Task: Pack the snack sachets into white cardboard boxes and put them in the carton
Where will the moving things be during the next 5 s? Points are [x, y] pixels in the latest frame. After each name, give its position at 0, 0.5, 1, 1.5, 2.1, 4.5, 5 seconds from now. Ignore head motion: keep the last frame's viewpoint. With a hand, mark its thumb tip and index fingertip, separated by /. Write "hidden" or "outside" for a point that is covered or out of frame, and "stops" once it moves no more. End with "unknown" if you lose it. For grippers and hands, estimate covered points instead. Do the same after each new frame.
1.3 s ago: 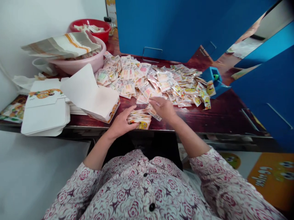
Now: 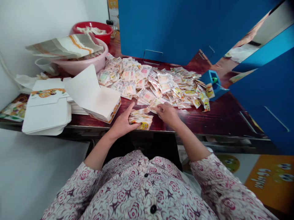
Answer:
stack of snack sachets: [141, 119] [141, 118] [135, 116] [138, 96] [105, 103] [108, 104] [108, 104]
left hand: [139, 124]/[134, 102] [139, 124]/[134, 102] [132, 123]/[130, 105] [90, 99]/[84, 90] [91, 100]/[89, 91] unknown
right hand: [156, 108]/[157, 107] [137, 108]/[138, 112] [137, 123]/[135, 112] [127, 101]/[129, 93] [105, 109]/[107, 94] [151, 117]/[142, 117] [149, 117]/[140, 117]

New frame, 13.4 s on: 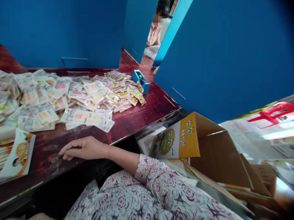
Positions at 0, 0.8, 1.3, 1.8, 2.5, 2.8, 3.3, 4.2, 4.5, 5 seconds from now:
stack of snack sachets: hidden hidden hidden hidden [103, 123] [97, 123] [86, 144] [87, 150] [88, 151] [88, 149]
snack sachet: hidden hidden hidden hidden hidden hidden [97, 119] [99, 119] [100, 112] [99, 124]
right hand: [63, 155]/[60, 157] [65, 154]/[59, 158] [66, 155]/[60, 160] [65, 155]/[61, 158] [98, 119]/[97, 111] [94, 121]/[93, 120] [91, 142]/[81, 134] [102, 119]/[103, 114] [101, 115]/[105, 116] [100, 122]/[102, 117]

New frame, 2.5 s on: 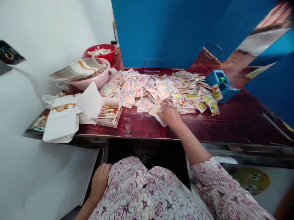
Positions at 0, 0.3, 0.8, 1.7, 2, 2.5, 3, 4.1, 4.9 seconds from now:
stack of snack sachets: [161, 117] [158, 115] [147, 127] [148, 132] [148, 133] [148, 132] [145, 128] stops
snack sachet: hidden hidden [161, 111] [159, 113] [165, 106] [159, 116] hidden hidden hidden
left hand: [107, 172]/[113, 171] [115, 160]/[119, 150] [138, 124]/[140, 123] [143, 131]/[146, 126] [142, 132]/[145, 132] [142, 132]/[144, 128] [138, 130]/[141, 132] [138, 129]/[142, 127] [138, 129]/[140, 126]
right hand: [158, 112]/[159, 105] [157, 112]/[156, 111] [150, 128]/[145, 119] [161, 113]/[163, 110] [164, 109]/[166, 111] [160, 115]/[161, 112] [143, 119]/[142, 122] [148, 114]/[145, 114] [144, 111]/[145, 111]

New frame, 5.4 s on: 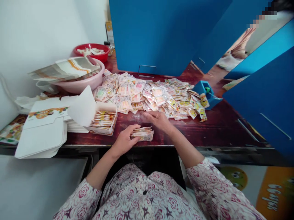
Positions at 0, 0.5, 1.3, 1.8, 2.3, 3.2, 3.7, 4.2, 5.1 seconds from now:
snack sachet: hidden hidden [164, 102] [145, 117] hidden hidden hidden hidden hidden
left hand: [138, 137]/[141, 127] [138, 137]/[139, 126] [139, 139]/[139, 124] [139, 138]/[142, 131] [139, 137]/[141, 126] [140, 137]/[138, 122] [141, 138]/[142, 125] [141, 138]/[141, 127] [140, 138]/[141, 129]
right hand: [145, 114]/[143, 117] [150, 91]/[150, 95] [163, 107]/[158, 100] [146, 117]/[146, 118] [157, 112]/[154, 110] [141, 124]/[142, 132] [170, 114]/[168, 105] unknown

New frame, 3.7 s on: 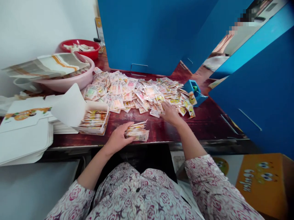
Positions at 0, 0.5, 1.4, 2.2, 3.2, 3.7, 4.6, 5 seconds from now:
left hand: [134, 136]/[135, 124] [133, 136]/[134, 125] [133, 136]/[134, 127] [133, 136]/[130, 120] [133, 136]/[134, 126] [134, 136]/[133, 118] [134, 135]/[126, 113] [134, 136]/[132, 118]

